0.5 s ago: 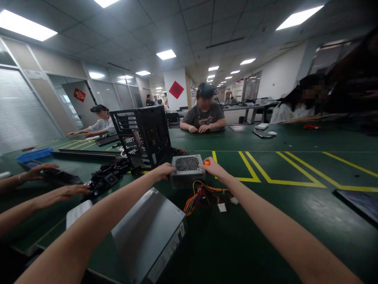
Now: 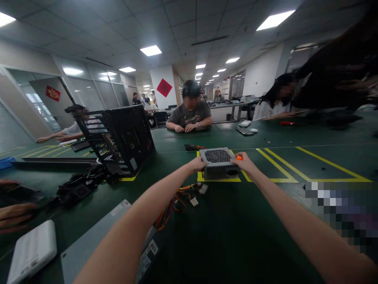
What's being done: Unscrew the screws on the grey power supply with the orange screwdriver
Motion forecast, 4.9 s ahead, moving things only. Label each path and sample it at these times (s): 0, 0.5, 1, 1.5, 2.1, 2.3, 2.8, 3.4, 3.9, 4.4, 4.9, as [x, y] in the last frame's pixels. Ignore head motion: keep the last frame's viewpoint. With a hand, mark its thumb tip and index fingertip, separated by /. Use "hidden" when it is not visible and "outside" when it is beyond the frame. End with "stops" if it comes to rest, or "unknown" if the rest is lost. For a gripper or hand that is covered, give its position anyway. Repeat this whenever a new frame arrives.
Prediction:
grey power supply with honeycomb grille: [219, 163] [232, 195] [227, 196] stops
plain grey power supply with label: [106, 248] [106, 248] [110, 261] [133, 239] [137, 188] [117, 171] [95, 197] [95, 201] stops
orange and black screwdriver: [216, 176] [265, 194] [153, 266] [160, 236] [160, 191] [139, 168] [110, 193] [138, 206] [153, 220] [221, 268] [276, 205]
left hand: [208, 165]/[210, 163] [218, 214]/[221, 194] [50, 265]/[79, 241] [96, 240]/[111, 223] [96, 205]/[109, 186] [79, 181]/[94, 170] [61, 207]/[73, 201] [101, 230]/[112, 220] [142, 232]/[149, 225] [188, 232]/[192, 221] [216, 214]/[211, 190]

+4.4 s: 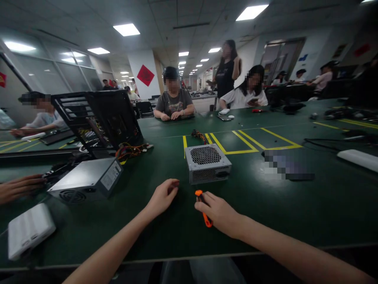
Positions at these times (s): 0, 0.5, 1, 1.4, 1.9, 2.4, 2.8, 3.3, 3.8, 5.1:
grey power supply with honeycomb grille: [207, 163] [208, 163] [191, 160] stops
orange and black screwdriver: [202, 204] [240, 162] [224, 167] [225, 178] [228, 177] [241, 169] [248, 186] [245, 213] [243, 215] [229, 216]
left hand: [178, 188]/[181, 182] [199, 174]/[195, 158] [181, 171]/[179, 158] [182, 178]/[182, 169] [200, 190]/[203, 188] [220, 185]/[220, 184] [209, 188]/[210, 188] [201, 183]/[199, 175] [204, 186]/[202, 177] [200, 184]/[200, 176]
right hand: [204, 209]/[194, 210] [232, 158]/[237, 158] [219, 171]/[220, 166] [221, 185]/[219, 180] [221, 180]/[222, 177] [231, 165]/[233, 166] [245, 183]/[240, 180] [252, 212]/[248, 211] [248, 215]/[245, 213] [227, 222]/[228, 214]

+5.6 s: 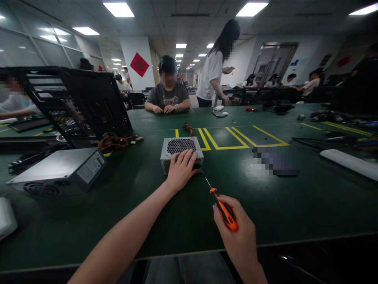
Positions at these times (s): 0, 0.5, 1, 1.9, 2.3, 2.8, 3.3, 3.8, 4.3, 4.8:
orange and black screwdriver: [220, 204] [219, 203] [218, 199] [216, 197] [215, 197] [215, 197] [215, 199] [217, 199] [224, 200] [222, 202]
left hand: [195, 168]/[197, 153] [195, 168]/[198, 154] [196, 167]/[197, 153] [196, 168]/[197, 154] [195, 167]/[197, 154] [195, 167]/[197, 154] [195, 168]/[197, 154] [194, 168]/[198, 153] [196, 168]/[201, 175] [196, 167]/[196, 169]
right hand: [217, 208]/[217, 200] [218, 208]/[217, 200] [215, 202]/[214, 194] [213, 202]/[211, 193] [213, 203]/[210, 192] [212, 202]/[211, 192] [214, 205]/[211, 194] [217, 206]/[214, 194] [225, 206]/[224, 196] [224, 210]/[222, 199]

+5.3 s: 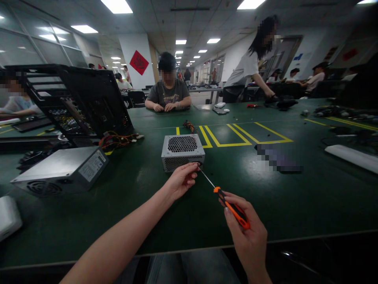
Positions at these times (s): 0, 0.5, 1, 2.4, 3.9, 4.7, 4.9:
orange and black screwdriver: [226, 202] [227, 203] [220, 199] [220, 196] [216, 194] stops
left hand: [198, 166]/[199, 165] [198, 166]/[199, 165] [198, 166]/[197, 165] [194, 166]/[198, 151] stops
right hand: [227, 210]/[226, 201] [228, 210]/[226, 201] [220, 204]/[220, 194] [220, 199]/[220, 194] [214, 198]/[214, 190] [219, 200]/[213, 193] [214, 203]/[210, 195]

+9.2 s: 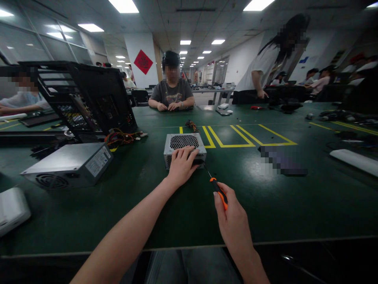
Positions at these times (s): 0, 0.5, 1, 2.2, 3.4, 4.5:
left hand: [197, 164]/[199, 151] [197, 164]/[199, 151] [197, 163]/[199, 151] [196, 163]/[200, 150] [196, 164]/[198, 162] [197, 164]/[198, 161]

